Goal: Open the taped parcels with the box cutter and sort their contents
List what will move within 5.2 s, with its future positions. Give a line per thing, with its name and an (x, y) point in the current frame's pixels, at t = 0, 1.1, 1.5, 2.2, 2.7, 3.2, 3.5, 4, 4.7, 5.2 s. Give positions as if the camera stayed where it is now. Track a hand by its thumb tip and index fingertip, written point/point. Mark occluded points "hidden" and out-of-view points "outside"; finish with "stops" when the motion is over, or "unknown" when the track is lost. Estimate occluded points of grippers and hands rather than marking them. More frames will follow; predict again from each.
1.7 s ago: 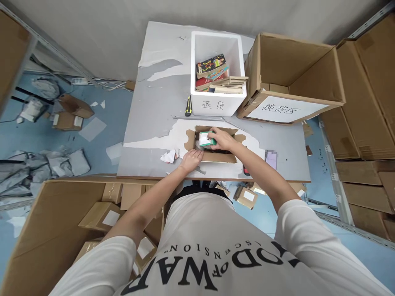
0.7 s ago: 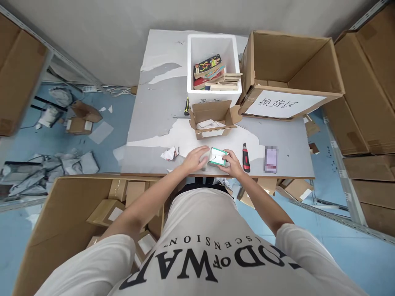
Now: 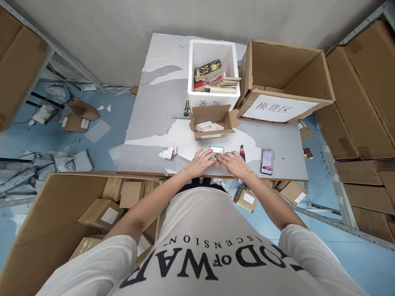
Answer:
green and white product box: (217, 153) (214, 155) (214, 158) (215, 149) (216, 162) (216, 162) (216, 162) hidden hidden hidden
light green bottle: hidden hidden (215, 154) (232, 121) (221, 122) (221, 125) (225, 131) (231, 129) (230, 129) (234, 127)
left hand: (210, 165)/(215, 165) (217, 169)/(214, 149) (217, 164)/(214, 148) (218, 164)/(212, 142) (220, 135)/(221, 124) (219, 142)/(216, 123) (226, 149)/(217, 126) (211, 143)/(228, 147) (228, 157)/(214, 142) (213, 146)/(223, 147)
right hand: (225, 163)/(215, 158) (214, 160)/(218, 150) (216, 160)/(217, 150) (255, 117)/(254, 103) (240, 138)/(232, 134) (229, 144)/(216, 143) (250, 116)/(248, 107) (249, 103)/(249, 100) (249, 104)/(249, 102) (255, 101)/(253, 100)

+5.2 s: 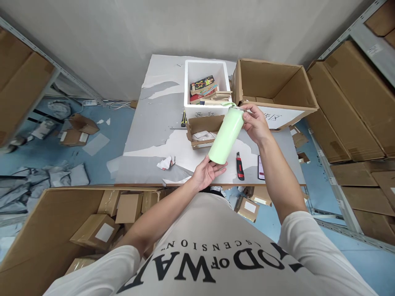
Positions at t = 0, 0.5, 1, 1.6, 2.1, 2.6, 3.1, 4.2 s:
green and white product box: hidden hidden (212, 165) (212, 165) (211, 165) (212, 163) (212, 160) (243, 114)
light green bottle: (226, 136) (225, 138) (232, 140) (223, 160) (212, 163) hidden hidden hidden
left hand: (209, 154)/(218, 155) (220, 165)/(209, 154) (213, 178)/(200, 148) (215, 175)/(212, 154) (214, 173)/(211, 156) (214, 180)/(212, 153) (213, 166)/(211, 155) (195, 161)/(193, 155)
right hand: (243, 112)/(242, 111) (242, 118)/(242, 112) (246, 140)/(253, 124) (230, 169)/(233, 156) (214, 170)/(212, 167) (219, 172)/(213, 167) (215, 163)/(216, 155) (254, 125)/(261, 113)

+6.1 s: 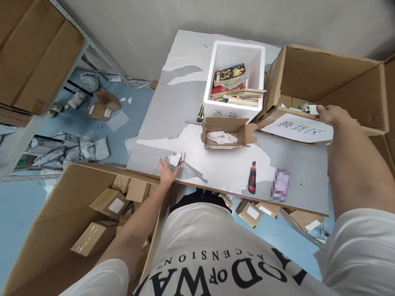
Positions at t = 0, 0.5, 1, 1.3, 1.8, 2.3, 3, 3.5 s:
small brown cardboard parcel: (226, 133) (226, 133) (225, 138) (222, 154) (218, 165) (218, 162) stops
crumpled white paper: (176, 159) (182, 151) (205, 156) (197, 171) (196, 178) (198, 176) (199, 172) (206, 188)
left hand: (180, 167)/(169, 158) (186, 153)/(181, 148) (206, 161)/(206, 150) (198, 177)/(199, 157) (197, 183)/(197, 165) (199, 181)/(199, 168) (200, 175)/(196, 153) (205, 173)/(200, 157)
right hand: (320, 101)/(325, 110) (258, 157)/(264, 150) (235, 154)/(238, 150) (237, 169)/(238, 170) (236, 183)/(234, 176) (230, 184)/(232, 177) (233, 181)/(240, 168) (231, 175)/(236, 167)

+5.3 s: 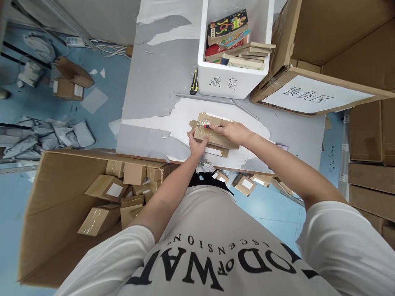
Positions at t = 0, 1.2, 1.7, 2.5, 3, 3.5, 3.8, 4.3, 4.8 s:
small brown cardboard parcel: (215, 134) hidden (218, 134) (229, 150) (258, 213) (247, 185) hidden hidden hidden
red and black box cutter: (213, 128) (255, 152) (255, 156) stops
crumpled white paper: (204, 166) (204, 166) (206, 168) (247, 215) (274, 245) hidden hidden hidden hidden
small white paper scrap: hidden hidden hidden hidden (214, 151) (214, 151) (218, 156) (239, 183) hidden
right hand: (221, 133)/(210, 126) (255, 162)/(255, 151) (214, 164)/(215, 159) unknown

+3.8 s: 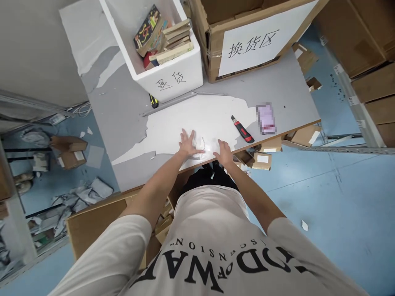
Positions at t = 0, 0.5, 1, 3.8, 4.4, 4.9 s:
larger taped cardboard parcel: hidden hidden hidden (153, 202) (116, 271) (101, 252)
small white paper scrap: (207, 148) (238, 163) hidden hidden hidden hidden
left hand: (204, 151)/(194, 132) (236, 168)/(239, 160) (230, 159)/(229, 140) unknown
right hand: (215, 153)/(218, 142) (239, 169)/(240, 163) (238, 157)/(242, 145) (145, 195)/(148, 187) (119, 241)/(113, 234) (142, 218)/(132, 200)

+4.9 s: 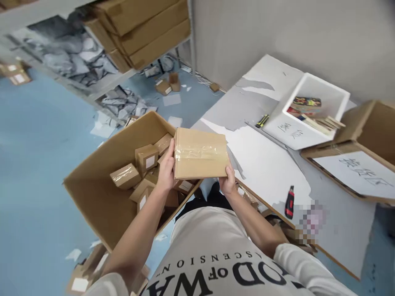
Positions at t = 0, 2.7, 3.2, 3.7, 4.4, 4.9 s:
larger taped cardboard parcel: (201, 154) (275, 160) (271, 163) (267, 163) (276, 165) (271, 166)
left hand: (174, 159)/(174, 142) (254, 148)/(251, 142) (254, 150)/(251, 144) (244, 164)/(243, 158) (257, 153)/(251, 154) (255, 155)/(248, 158)
right hand: (229, 167)/(226, 153) (289, 178)/(280, 175) (282, 182)/(277, 178) (272, 188)/(274, 183) (294, 184)/(287, 186) (288, 182)/(282, 188)

